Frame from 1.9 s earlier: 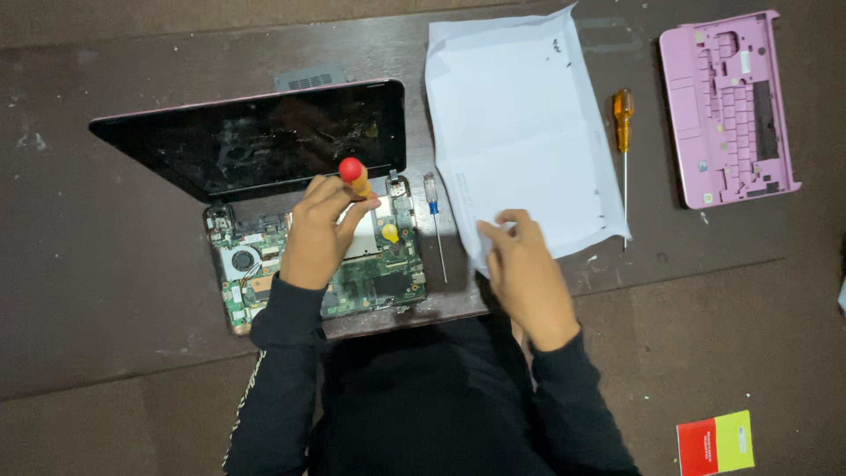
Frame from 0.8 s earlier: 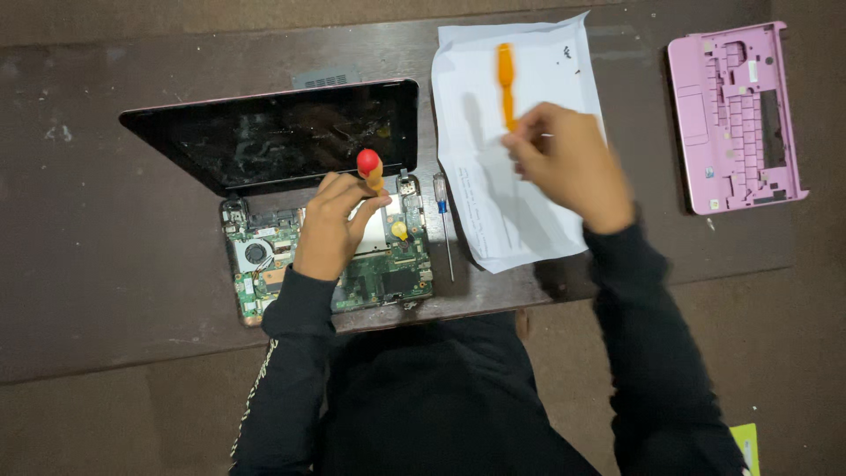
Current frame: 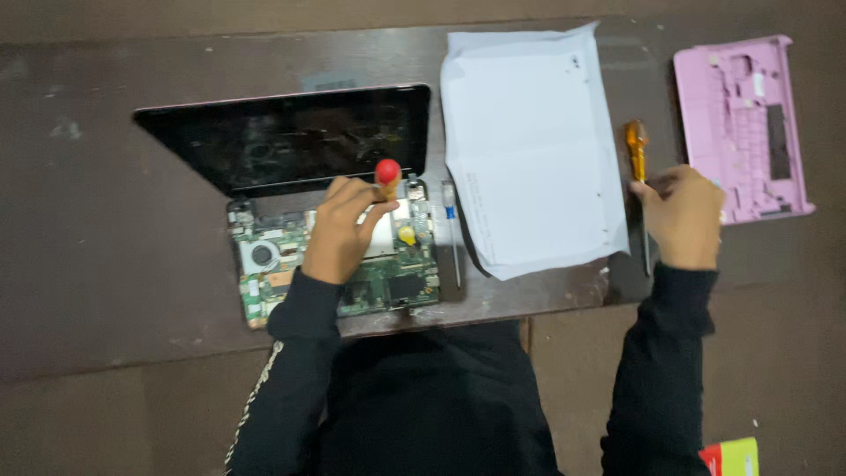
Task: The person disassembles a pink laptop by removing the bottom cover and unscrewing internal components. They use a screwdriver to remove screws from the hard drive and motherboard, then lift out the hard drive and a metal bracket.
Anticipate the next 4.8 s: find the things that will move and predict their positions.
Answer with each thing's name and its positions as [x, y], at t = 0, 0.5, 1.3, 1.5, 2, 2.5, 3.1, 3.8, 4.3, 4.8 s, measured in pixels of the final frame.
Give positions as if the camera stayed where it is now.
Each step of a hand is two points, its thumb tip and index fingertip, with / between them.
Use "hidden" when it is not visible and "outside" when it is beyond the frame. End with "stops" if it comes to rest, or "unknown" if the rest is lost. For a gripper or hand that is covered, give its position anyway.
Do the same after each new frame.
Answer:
orange screwdriver with red cap: [389, 188] [389, 195] [392, 193] [390, 193] [394, 187] [378, 194] [384, 183] [384, 191] [387, 174] [508, 154]
small clear and blue screwdriver: [452, 225] [439, 208] [479, 203] stops
left hand: [396, 205]/[387, 207] [396, 209]/[389, 208] [396, 208]/[390, 208] [393, 206]/[390, 207] [392, 207]/[388, 207] [375, 206]/[380, 185] [389, 209]/[389, 205] [391, 212]/[388, 208] [388, 200]/[387, 201] [401, 192]/[389, 199]
right hand: [640, 184]/[654, 183] [436, 216]/[454, 224] [472, 187]/[490, 195] [470, 184]/[491, 197] [445, 203]/[458, 168] [372, 203]/[352, 169] [378, 191]/[377, 131] [362, 213]/[367, 159] [394, 184]/[388, 138] [518, 152]/[546, 120]

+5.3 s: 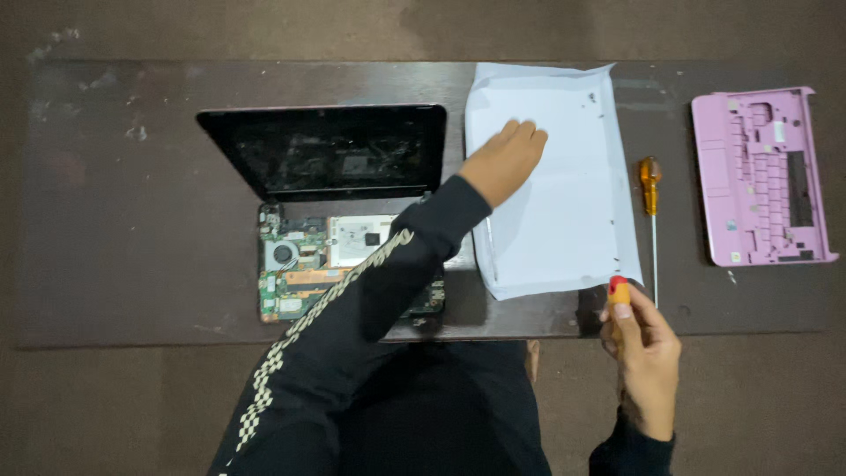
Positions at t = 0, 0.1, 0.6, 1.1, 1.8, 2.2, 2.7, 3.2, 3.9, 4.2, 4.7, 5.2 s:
orange screwdriver with red cap: [621, 299] [622, 304] [618, 306] [609, 308] [456, 232] [428, 235] [435, 235] [400, 258] [393, 254] [377, 256] [383, 253] [389, 263]
left hand: [512, 146]/[526, 156] [532, 131]/[543, 136] [572, 152]/[588, 166] [598, 141]/[602, 155] [338, 251]/[341, 232] [379, 272]/[380, 251] [384, 271]/[385, 257] [382, 272]/[382, 243] [401, 267]/[406, 257] [382, 264]/[395, 260] [393, 267]/[394, 251] [400, 272]/[397, 260]
right hand: [621, 305]/[617, 281] [624, 311]/[618, 288] [621, 314]/[614, 294] [608, 317]/[608, 293] [445, 234]/[465, 211] [420, 239]/[438, 203] [424, 235]/[446, 205] [396, 262]/[405, 242] [371, 271]/[369, 243] [401, 247]/[370, 251] [377, 267]/[365, 243] [377, 279]/[364, 251]

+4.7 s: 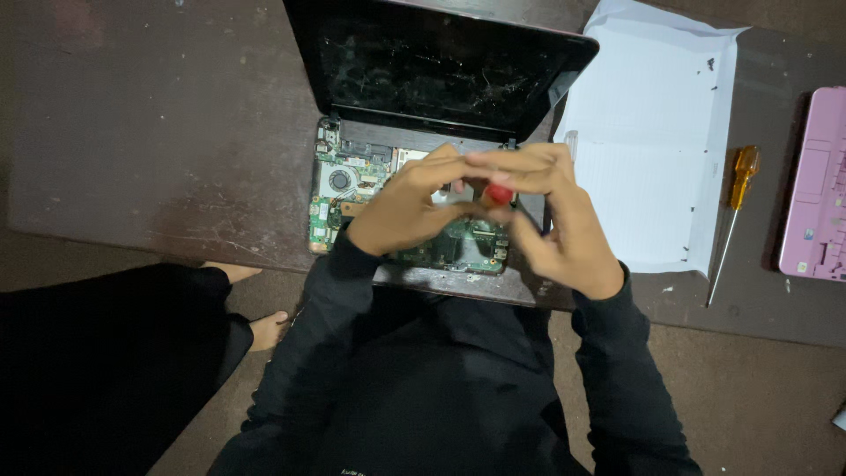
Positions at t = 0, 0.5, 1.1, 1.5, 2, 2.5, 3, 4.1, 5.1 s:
orange screwdriver with red cap: [490, 198] [496, 211] [497, 195] [493, 196] [497, 203] [542, 201] [532, 197] [572, 258] [721, 225]
left hand: [489, 215]/[493, 198] [500, 223]/[497, 209] [492, 221]/[500, 203] [484, 218]/[499, 206] [481, 223]/[488, 202] [477, 219]/[474, 213] [474, 220]/[475, 207] [517, 226]/[527, 237] [398, 194]/[399, 174]
right hand: [488, 214]/[488, 185] [486, 228]/[481, 194] [489, 205]/[501, 142] [493, 210]/[487, 163] [483, 223]/[500, 174] [538, 202]/[549, 167] [529, 197]/[542, 162] [523, 245]/[529, 240] [707, 180]/[706, 187]

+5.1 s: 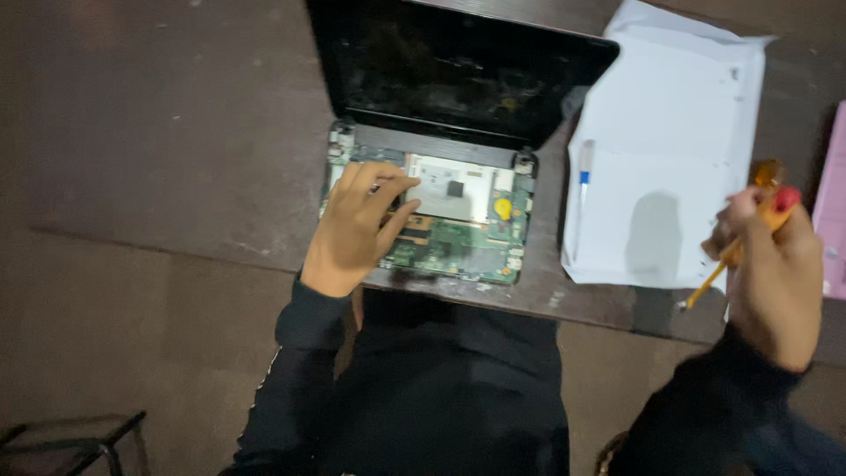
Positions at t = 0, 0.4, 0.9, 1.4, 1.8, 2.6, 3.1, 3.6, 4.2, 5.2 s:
orange screwdriver with red cap: [743, 245] [531, 238] [472, 204] [477, 197] [479, 196] [489, 192] [499, 197] [561, 254] [780, 331] [789, 381]
hard drive in silver metal bracket: [451, 189] [451, 189] [435, 191] [436, 192] [436, 193] [436, 189] [438, 193] [492, 227] [771, 251] [792, 319]
left hand: [414, 204]/[415, 184] [392, 205]/[405, 170] [396, 190]/[399, 190] [397, 186]/[396, 193] [393, 179]/[396, 190] [393, 176]/[395, 181] [425, 197]/[399, 159] [445, 207]/[447, 200] [607, 229]/[635, 220] [704, 148]/[709, 173]
right hand: [729, 198]/[728, 205] [516, 242]/[510, 236] [452, 207]/[444, 194] [443, 200]/[445, 194] [446, 201]/[448, 194] [445, 196]/[449, 188] [457, 203]/[456, 194] [544, 240]/[524, 217] [774, 284]/[781, 280] [791, 345]/[808, 350]

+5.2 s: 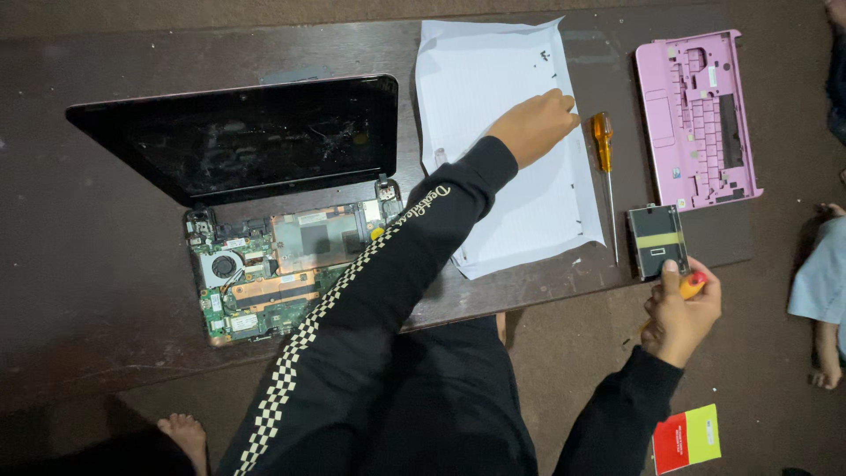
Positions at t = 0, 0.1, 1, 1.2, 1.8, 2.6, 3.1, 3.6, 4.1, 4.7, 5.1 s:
orange screwdriver with red cap: [681, 295] [678, 289] [671, 274] [670, 274] [652, 243] [663, 237] [413, 301] [410, 261] [376, 263] [378, 258] [371, 254]
hard drive in silver metal bracket: [657, 242] [653, 239] [632, 238] [632, 234] [623, 227] [634, 219] stops
yellow coin-cell battery: [377, 234] [377, 234] [377, 234] [377, 234] [377, 234] [377, 234] [377, 234] [377, 234] [377, 234] [367, 241] [359, 246]
left hand: [541, 117]/[554, 137] [540, 119]/[551, 137] [623, 208]/[626, 220] [624, 198]/[633, 211] [455, 218]/[464, 217] [210, 274]/[223, 259] [197, 288]/[153, 271] [237, 284]/[218, 263] [323, 277]/[320, 264] [327, 274]/[327, 267] [331, 271]/[330, 265]
right hand: [671, 263]/[686, 262] [667, 258]/[686, 255] [661, 253]/[661, 257] [660, 255]/[659, 257] [631, 227]/[632, 227] [645, 221]/[658, 220] [417, 287]/[412, 295] [412, 275]/[391, 270] [381, 274]/[368, 254] [374, 271]/[372, 249] [363, 271]/[369, 253]

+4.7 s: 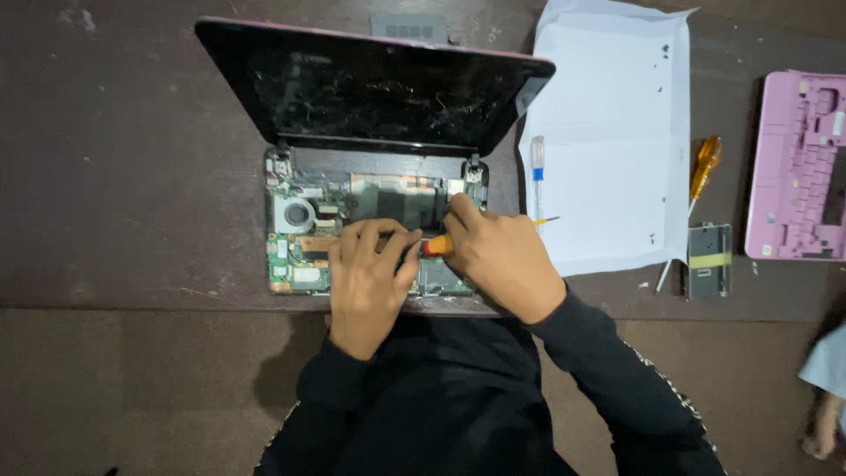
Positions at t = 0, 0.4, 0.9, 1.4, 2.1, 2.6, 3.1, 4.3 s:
orange screwdriver with red cap: [463, 241] [456, 236] [462, 241] [467, 276] [520, 257] [628, 36] [557, 280] [504, 239]
yellow coin-cell battery: [451, 220] [447, 225] [441, 231] [447, 262] [488, 264] [585, 47] [573, 50] [573, 50]
left hand: [415, 248]/[414, 240] [418, 244]/[417, 239] [417, 247]/[413, 241] [452, 288]/[454, 246] [453, 278]/[448, 241] [453, 270]/[446, 253] [418, 242]/[417, 219] [372, 226]/[394, 194]
right hand: [454, 253]/[457, 230] [445, 250]/[454, 234] [452, 258]/[457, 238] [457, 288]/[454, 268] [509, 269]/[504, 249] [602, 45]/[609, 50] [535, 266]/[530, 295] [473, 272]/[478, 237]

